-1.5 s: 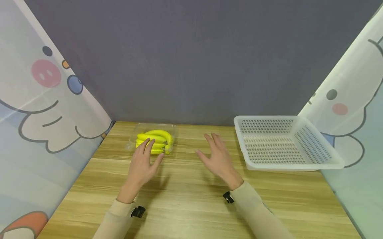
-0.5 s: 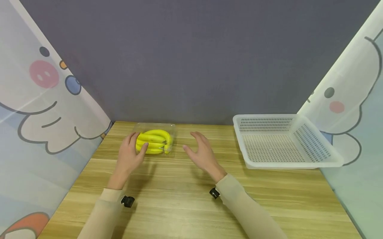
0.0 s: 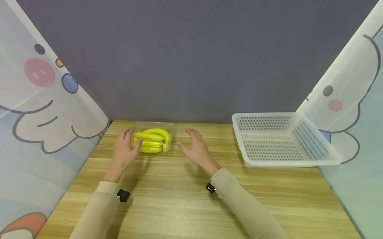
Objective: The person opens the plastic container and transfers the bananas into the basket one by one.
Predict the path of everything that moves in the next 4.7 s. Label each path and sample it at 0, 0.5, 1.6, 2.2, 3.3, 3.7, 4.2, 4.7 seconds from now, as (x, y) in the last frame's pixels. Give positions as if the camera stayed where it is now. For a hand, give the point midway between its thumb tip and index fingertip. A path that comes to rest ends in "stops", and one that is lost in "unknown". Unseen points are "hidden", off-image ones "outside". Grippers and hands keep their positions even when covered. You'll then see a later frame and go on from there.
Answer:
clear plastic clamshell container: (151, 138) (151, 138) (152, 138) (154, 138) (156, 139) (158, 140) (161, 140) (166, 141)
bunch of three yellow bananas: (149, 143) (149, 143) (150, 143) (152, 144) (153, 145) (156, 145) (159, 146) (164, 146)
single curved yellow banana: (159, 131) (159, 131) (160, 132) (162, 132) (164, 133) (166, 133) (169, 134) (174, 134)
left hand: (134, 135) (128, 134) (129, 136) (131, 137) (133, 142) (136, 143) (140, 144) (145, 145)

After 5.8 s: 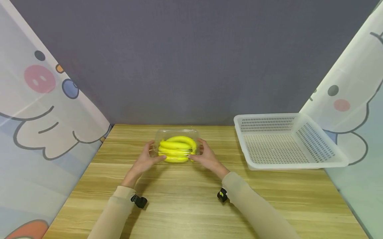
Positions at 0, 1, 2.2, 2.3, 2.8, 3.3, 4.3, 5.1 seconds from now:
clear plastic clamshell container: (177, 146) (186, 148) (194, 152) (195, 152) (199, 154) (202, 157) (206, 161) (208, 165)
bunch of three yellow bananas: (175, 151) (184, 154) (192, 158) (194, 158) (197, 160) (200, 163) (204, 168) (205, 171)
single curved yellow banana: (185, 139) (194, 141) (203, 144) (204, 145) (208, 147) (211, 149) (215, 153) (216, 157)
left hand: (157, 149) (166, 151) (176, 156) (177, 156) (180, 159) (184, 161) (187, 167) (188, 170)
right hand: (192, 149) (202, 151) (213, 156) (214, 156) (218, 159) (223, 161) (228, 167) (230, 171)

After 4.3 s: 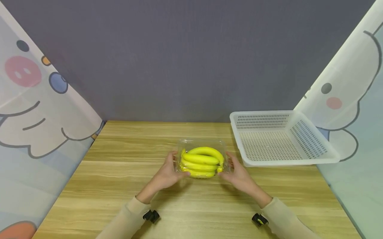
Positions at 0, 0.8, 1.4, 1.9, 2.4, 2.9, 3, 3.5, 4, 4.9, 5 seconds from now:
right hand: (224, 165) (226, 169) (218, 173) (215, 175) (213, 175) (213, 174) (214, 173) (214, 173) (215, 172) (215, 168) (215, 168)

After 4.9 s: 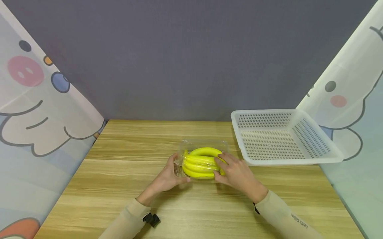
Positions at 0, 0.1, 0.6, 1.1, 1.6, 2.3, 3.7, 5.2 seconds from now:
right hand: (216, 167) (216, 168) (216, 166) (215, 163) (217, 154) (220, 145) (222, 125) (226, 113)

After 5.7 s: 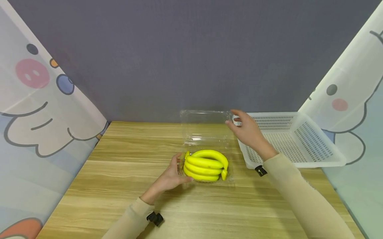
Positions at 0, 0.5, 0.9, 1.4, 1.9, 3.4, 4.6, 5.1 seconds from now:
right hand: (230, 115) (224, 121) (219, 127) (216, 136) (213, 144) (201, 164) (198, 169) (197, 169)

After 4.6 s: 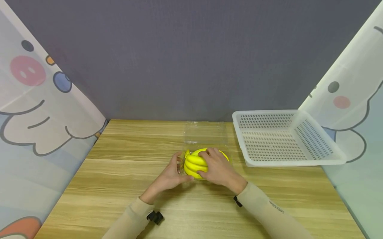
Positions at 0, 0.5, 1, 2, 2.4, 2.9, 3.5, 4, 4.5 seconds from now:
bunch of three yellow bananas: (202, 166) (202, 166) (202, 165) (203, 163) (202, 162) (202, 160) (202, 158) (203, 156) (205, 155)
right hand: (198, 167) (197, 168) (198, 164) (199, 161) (199, 159) (200, 157) (201, 156) (204, 154) (207, 153)

